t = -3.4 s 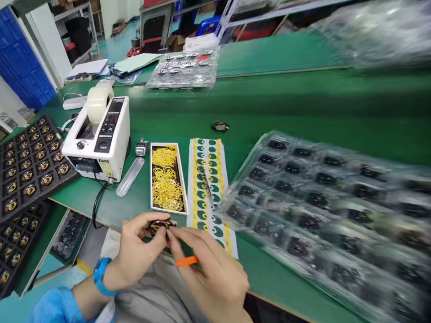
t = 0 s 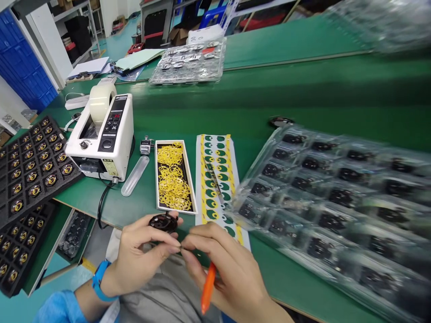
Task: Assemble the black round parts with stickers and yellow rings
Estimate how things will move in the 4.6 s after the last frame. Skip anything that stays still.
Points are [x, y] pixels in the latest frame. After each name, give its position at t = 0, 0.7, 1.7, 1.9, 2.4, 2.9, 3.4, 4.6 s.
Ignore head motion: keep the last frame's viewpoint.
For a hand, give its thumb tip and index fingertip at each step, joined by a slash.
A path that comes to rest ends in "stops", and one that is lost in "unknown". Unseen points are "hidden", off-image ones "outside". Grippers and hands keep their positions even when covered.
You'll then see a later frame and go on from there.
orange pointed stick tool: [209, 285] [220, 230] [201, 224] [193, 227] [192, 220] [203, 283] [206, 258] [213, 258]
small gray disc component: [181, 249] [170, 225] [167, 222] hidden hidden hidden hidden hidden
left hand: [180, 244]/[185, 248] [165, 229]/[166, 201] [171, 229]/[172, 207] [170, 222]/[171, 209] [170, 219]/[166, 210] [171, 220]/[160, 223] [172, 230]/[174, 215] [169, 224]/[161, 222]
right hand: [188, 241]/[179, 249] [175, 220]/[177, 233] [177, 216]/[176, 228] [175, 217]/[174, 228] [170, 213]/[168, 216] [174, 242]/[163, 241] [178, 228]/[169, 228] [180, 232]/[180, 228]

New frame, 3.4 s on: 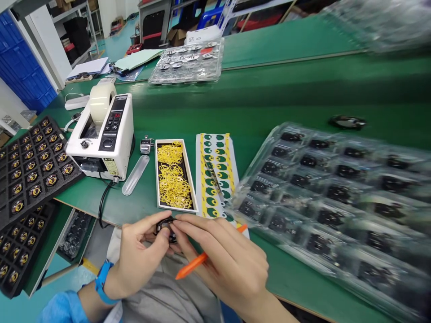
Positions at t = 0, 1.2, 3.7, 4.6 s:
orange pointed stick tool: [207, 255] [215, 255] [228, 240] [216, 232]
black round housing: [166, 230] [162, 228] [185, 229] [186, 236]
left hand: [173, 228]/[174, 213] [170, 222]/[163, 221] [117, 173]/[119, 185] [181, 236]/[172, 248]
right hand: [179, 226]/[170, 226] [181, 230]/[181, 226] [204, 236]/[191, 236] [205, 235]/[188, 245]

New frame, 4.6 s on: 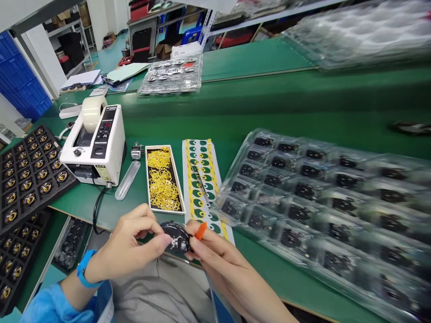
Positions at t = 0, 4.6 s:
black round housing: [174, 237] [203, 122]
left hand: [170, 237]/[162, 250] [161, 215]/[161, 198]

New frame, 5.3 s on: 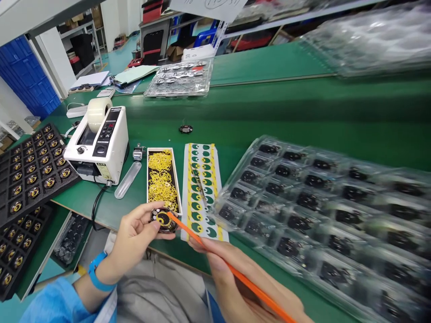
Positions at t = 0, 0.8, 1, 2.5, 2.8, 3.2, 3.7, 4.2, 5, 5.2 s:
orange pointed stick tool: [229, 267] hidden hidden [181, 208] [320, 204] [374, 244] [209, 248] [206, 238] [200, 225] [196, 227]
black round housing: [164, 220] [158, 221] [156, 222] [136, 205] [125, 205] [134, 206] [174, 220] [159, 215] [162, 222] [162, 221]
small gray disc component: hidden hidden hidden hidden hidden hidden [194, 240] [172, 224] [162, 222] [162, 222]
yellow plastic ring: [164, 218] [156, 220] [155, 220] hidden hidden hidden hidden hidden hidden hidden
left hand: [167, 221]/[168, 205] [173, 222]/[164, 213] [178, 224]/[164, 220] [135, 206]/[138, 194] [124, 204]/[127, 194] [133, 206]/[134, 196] [191, 243]/[191, 234] [169, 226]/[168, 226] [167, 233]/[165, 204] [169, 232]/[167, 205]

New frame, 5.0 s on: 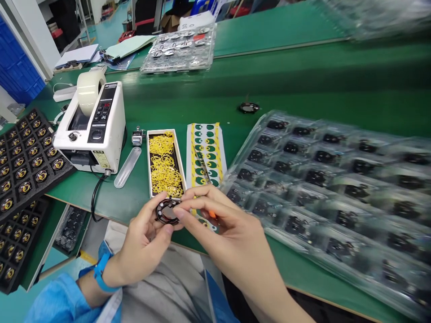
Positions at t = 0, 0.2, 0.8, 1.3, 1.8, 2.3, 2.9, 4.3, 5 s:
orange pointed stick tool: [212, 214] [207, 215] [201, 218] [188, 206] [219, 246] [213, 244] [219, 243] [215, 246] [209, 257]
black round housing: [168, 212] [169, 211] [164, 209] [158, 208] [164, 218] [164, 221] [165, 223] [166, 225] [163, 231]
left hand: [175, 224]/[170, 192] [178, 223]/[172, 192] [171, 208]/[161, 201] [168, 207]/[164, 215] [173, 212]/[168, 210] [172, 215]/[171, 210] [172, 222]/[169, 208] [168, 225]/[171, 213] [188, 232]/[161, 231]
right hand: [177, 207]/[174, 216] [177, 205]/[175, 214] [171, 205]/[176, 206] [169, 202]/[170, 206] [179, 219]/[173, 221] [183, 210]/[177, 215] [180, 220]/[174, 221] [177, 221]/[173, 225] [180, 227]/[174, 236]

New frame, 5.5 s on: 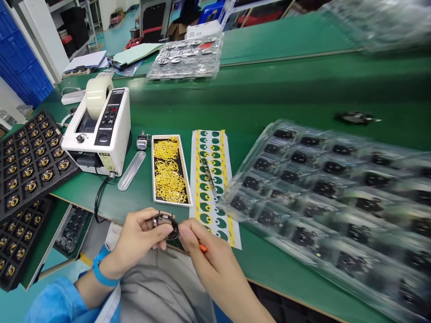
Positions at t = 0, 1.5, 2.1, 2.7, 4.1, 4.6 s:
orange pointed stick tool: [203, 249] [225, 240] [219, 238] [214, 236] hidden hidden
black round housing: [165, 226] [187, 226] [179, 233] [176, 234] hidden [178, 120]
left hand: [182, 224]/[171, 230] [139, 200]/[132, 217] [181, 233]/[167, 245] [179, 232]/[168, 245] [26, 207]/[29, 204] unknown
right hand: [181, 225]/[185, 250] [203, 240]/[190, 235] [205, 241]/[193, 251] [200, 237]/[188, 248] unknown

